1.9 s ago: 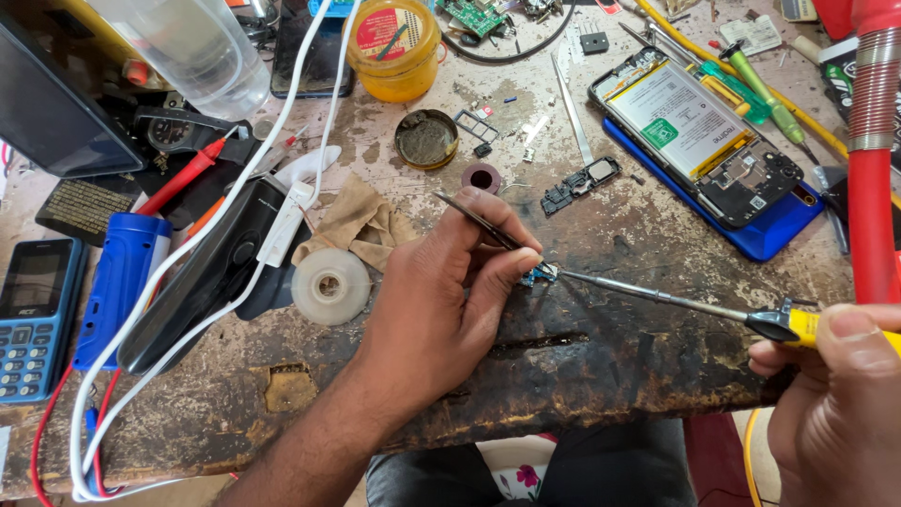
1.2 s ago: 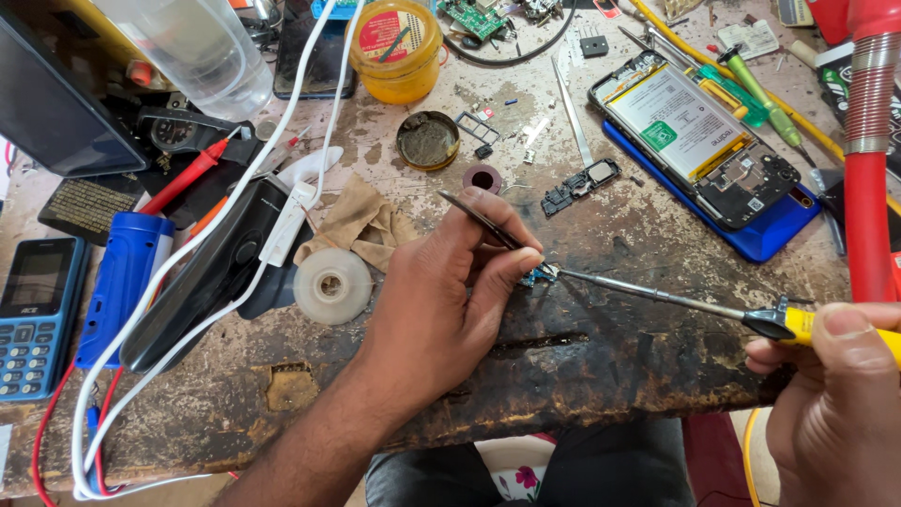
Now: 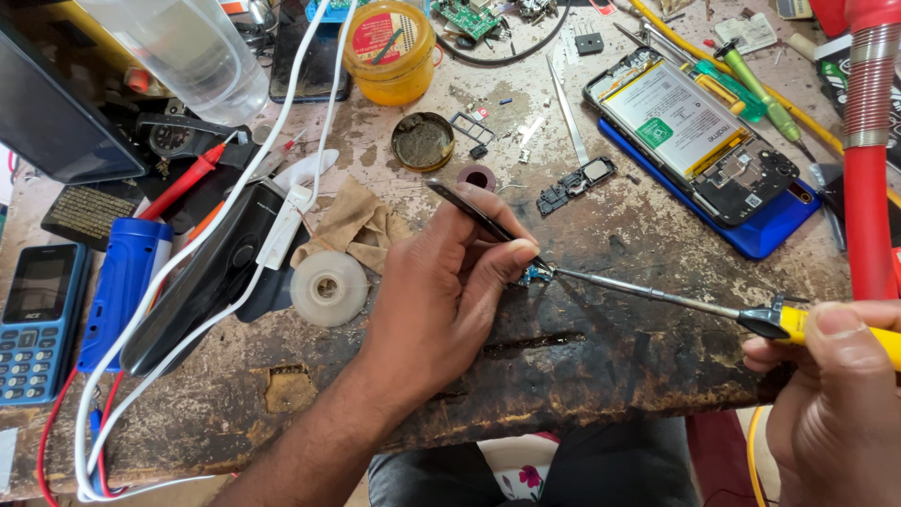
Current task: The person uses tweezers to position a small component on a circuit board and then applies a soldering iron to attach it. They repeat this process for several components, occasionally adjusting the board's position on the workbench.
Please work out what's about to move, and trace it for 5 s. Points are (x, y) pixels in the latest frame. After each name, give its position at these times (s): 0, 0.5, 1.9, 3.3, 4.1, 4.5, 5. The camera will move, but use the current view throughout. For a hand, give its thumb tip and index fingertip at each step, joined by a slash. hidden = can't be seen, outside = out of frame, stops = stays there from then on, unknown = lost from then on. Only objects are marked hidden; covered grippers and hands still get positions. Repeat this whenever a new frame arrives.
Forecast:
black metal tweezers: (487, 223) (486, 225) (473, 227) hidden (463, 199) stops
yellow soldering iron: (774, 323) (774, 322) (776, 328) outside outside outside outside
small blue circuit board: (532, 275) (532, 275) (532, 275) (532, 275) (532, 275) (522, 270) (592, 268)
left hand: (522, 248)/(510, 228) (519, 251)/(507, 227) (508, 249)/(496, 229) (503, 212)/(502, 202) (524, 258)/(493, 247) (528, 283)/(512, 256) (574, 292)/(562, 265)
right hand: (835, 326)/(835, 329) (839, 323)/(834, 329) (842, 335)/(833, 338) outside outside (730, 29)/outside (635, 281)/(633, 247)

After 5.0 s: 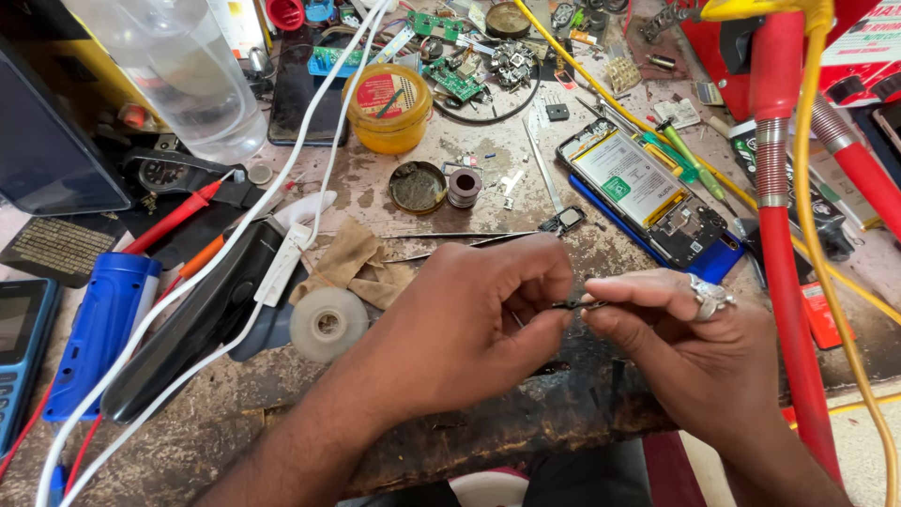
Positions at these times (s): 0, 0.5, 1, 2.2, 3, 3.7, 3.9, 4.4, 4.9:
black metal tweezers: (465, 239) (465, 239) (465, 239) (465, 239) (465, 239) (465, 239) (465, 239) (507, 234) (492, 192)
yellow soldering iron: (718, 8) (718, 8) (718, 8) (718, 8) (718, 8) (733, 142) (738, 185) (590, 242) (616, 238)
small blue circuit board: (577, 303) (585, 303) (579, 281) (543, 276) (528, 291) (536, 300) (545, 302) (529, 308) (540, 307)
left hand: (557, 325)/(545, 301) (579, 320)/(580, 297) (566, 295)/(566, 277) (537, 288)/(534, 273) (523, 274)/(528, 263) (530, 319)/(527, 294) (529, 313)/(540, 286) (484, 265)/(492, 230) (465, 215)/(474, 189)
right hand: (602, 316)/(599, 285) (613, 316)/(612, 288) (615, 303)/(611, 280) (657, 237)/(649, 247) (682, 153)/(682, 136) (759, 35)/(758, 56) (700, 244)/(704, 216) (544, 327)/(565, 268) (537, 342)/(587, 270)

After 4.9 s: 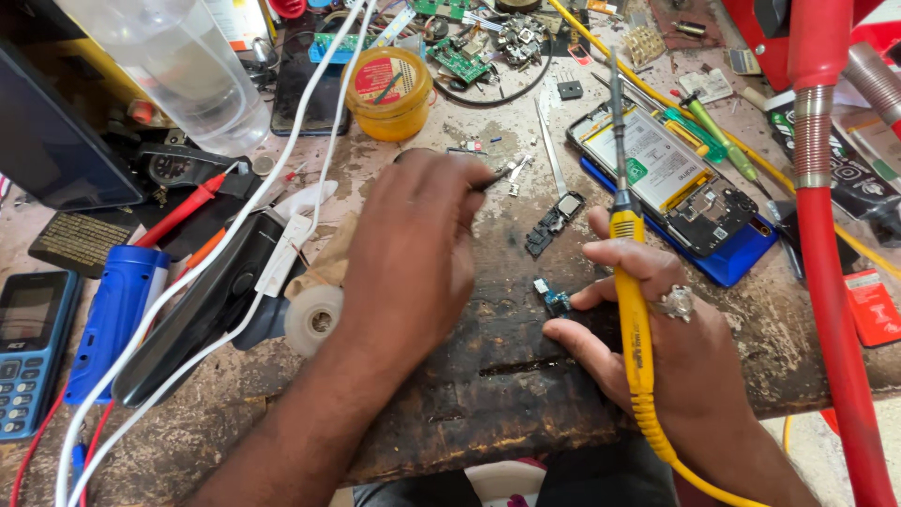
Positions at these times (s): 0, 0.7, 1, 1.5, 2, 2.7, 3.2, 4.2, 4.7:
black metal tweezers: (486, 180) (470, 201) (470, 204) (492, 235) (495, 237) (496, 241) (489, 250) (492, 253) (484, 257)
yellow soldering iron: (626, 225) (727, 167) (631, 217) (623, 218) (626, 219) (710, 252) (808, 289) (735, 171) (717, 180)
left hand: (472, 203)/(479, 177) (490, 236)/(485, 198) (506, 244)/(504, 215) (520, 266)/(518, 250) (521, 268)/(521, 252) (521, 273)/(520, 258) (519, 281)/(522, 266) (520, 282)/(519, 269) (508, 291)/(514, 277)
right hand: (550, 333)/(602, 259) (622, 273)/(672, 200) (546, 340)/(598, 262) (542, 339)/(594, 259) (543, 337)/(596, 257) (693, 309)/(731, 245) (888, 316)/(846, 285) (817, 141)/(796, 160) (780, 124)/(769, 136)

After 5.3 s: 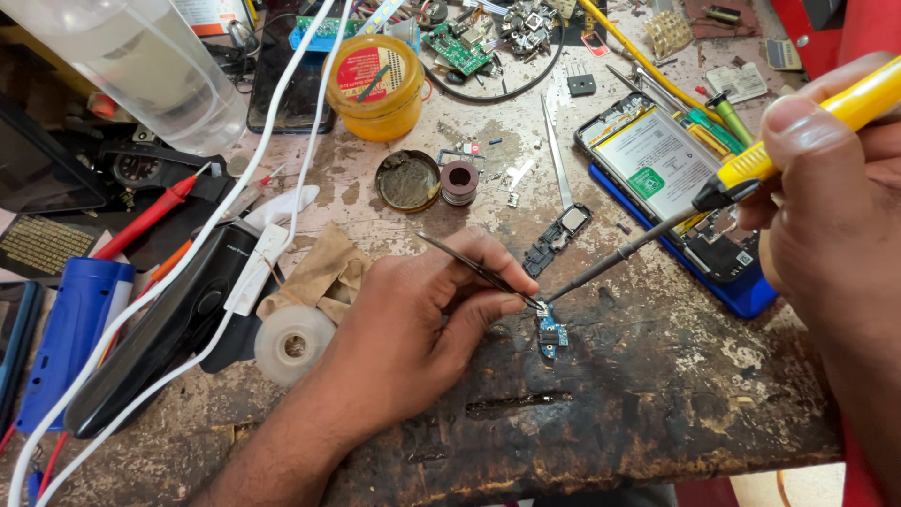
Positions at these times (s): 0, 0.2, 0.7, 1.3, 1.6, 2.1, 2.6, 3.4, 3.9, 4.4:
black metal tweezers: (479, 268) (476, 267) (477, 268) (471, 273) (470, 275) (464, 276) (463, 275) (460, 275) (460, 274) (468, 273)
yellow soldering iron: (729, 182) (727, 185) (727, 183) (708, 181) (701, 181) (706, 182) (699, 180) (695, 181) (701, 180) (706, 180)
left hand: (510, 299)/(513, 283) (507, 299)/(510, 283) (507, 299)/(510, 283) (497, 303)/(500, 285) stops
right hand: (792, 113)/(791, 115) (792, 116)/(792, 120) (789, 111)/(801, 102) (758, 102)/(756, 119) (749, 107)/(751, 123) (757, 105)/(757, 116) (749, 105)/(746, 119) (741, 104)/(732, 120) (747, 104)/(740, 117) (756, 108)/(755, 115)

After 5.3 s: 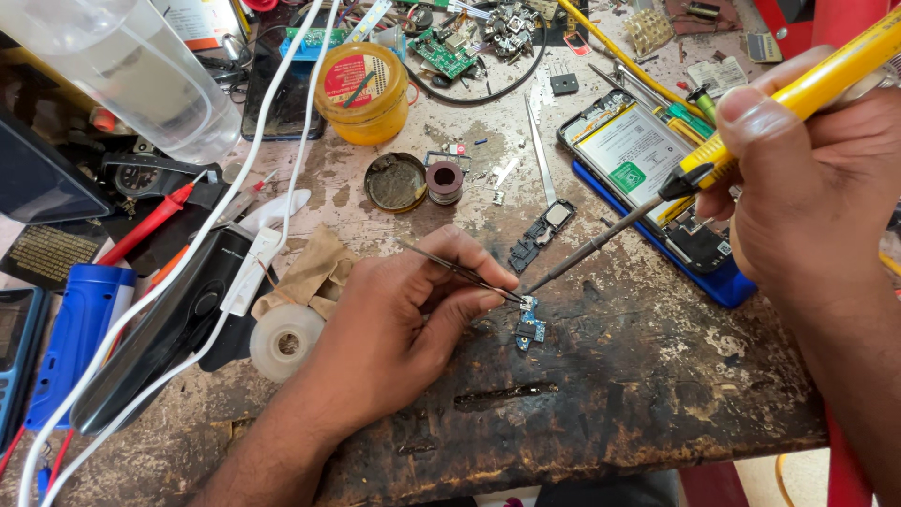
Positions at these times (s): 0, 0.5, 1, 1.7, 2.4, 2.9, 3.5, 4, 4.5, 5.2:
black metal tweezers: (462, 270) (462, 271) (463, 272) (463, 270) (465, 269) (466, 270) (486, 260) (495, 241) (482, 232) (491, 241)
yellow soldering iron: (691, 175) (697, 174) (694, 175) (696, 177) (701, 176) (712, 175) outside (625, 232) (635, 205) (643, 216)
small blue circuit board: (529, 325) (529, 325) (529, 325) (529, 325) (529, 325) (529, 325) (529, 325) (535, 306) (534, 294) (542, 294)
left hand: (485, 298)/(489, 281) (485, 299)/(488, 283) (487, 299)/(490, 283) (485, 299)/(488, 283) (490, 297)/(493, 281) (491, 291)/(498, 274) (509, 292)/(509, 273) (515, 275)/(518, 255) (507, 268)/(501, 244) (516, 274)/(509, 254)
right hand: (740, 96)/(734, 115) (742, 97)/(740, 108) (738, 100)/(735, 126) (735, 97)/(730, 118) (741, 97)/(735, 115) (759, 103)/(761, 108) (738, 284)/(845, 254) (523, 324)/(573, 267) (544, 310)/(594, 248) (557, 311)/(611, 257)

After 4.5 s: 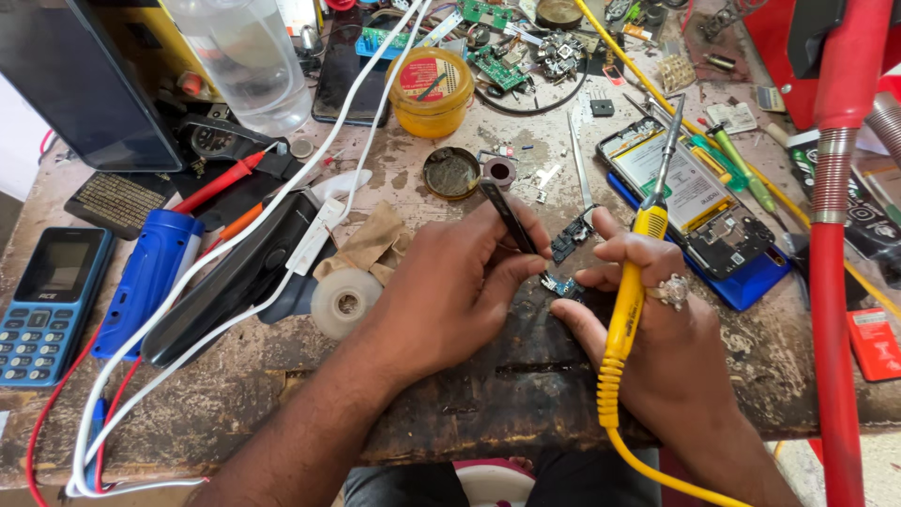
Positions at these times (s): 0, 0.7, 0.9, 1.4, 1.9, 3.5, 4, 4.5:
black metal tweezers: (515, 230) (523, 238) (527, 235) (537, 248) stops
yellow soldering iron: (652, 221) (659, 231) (700, 245) (678, 247) (695, 253) (706, 252) (748, 249) (842, 316)
small blue circuit board: (563, 287) (567, 291) (592, 299) (577, 308) stops
left hand: (536, 264)/(532, 242) (543, 271)/(538, 252) (547, 271)/(545, 248) (554, 283)/(554, 263) (550, 283)/(547, 266) (548, 287)/(548, 275) (547, 285)/(548, 270) (549, 283)/(550, 268)
right hand: (558, 312)/(612, 257) (570, 314)/(627, 266) (589, 320)/(651, 275) (575, 337)/(637, 284) (595, 329)/(654, 272) (747, 251)/(750, 249) (810, 272)/(795, 257) (861, 319)/(853, 309)

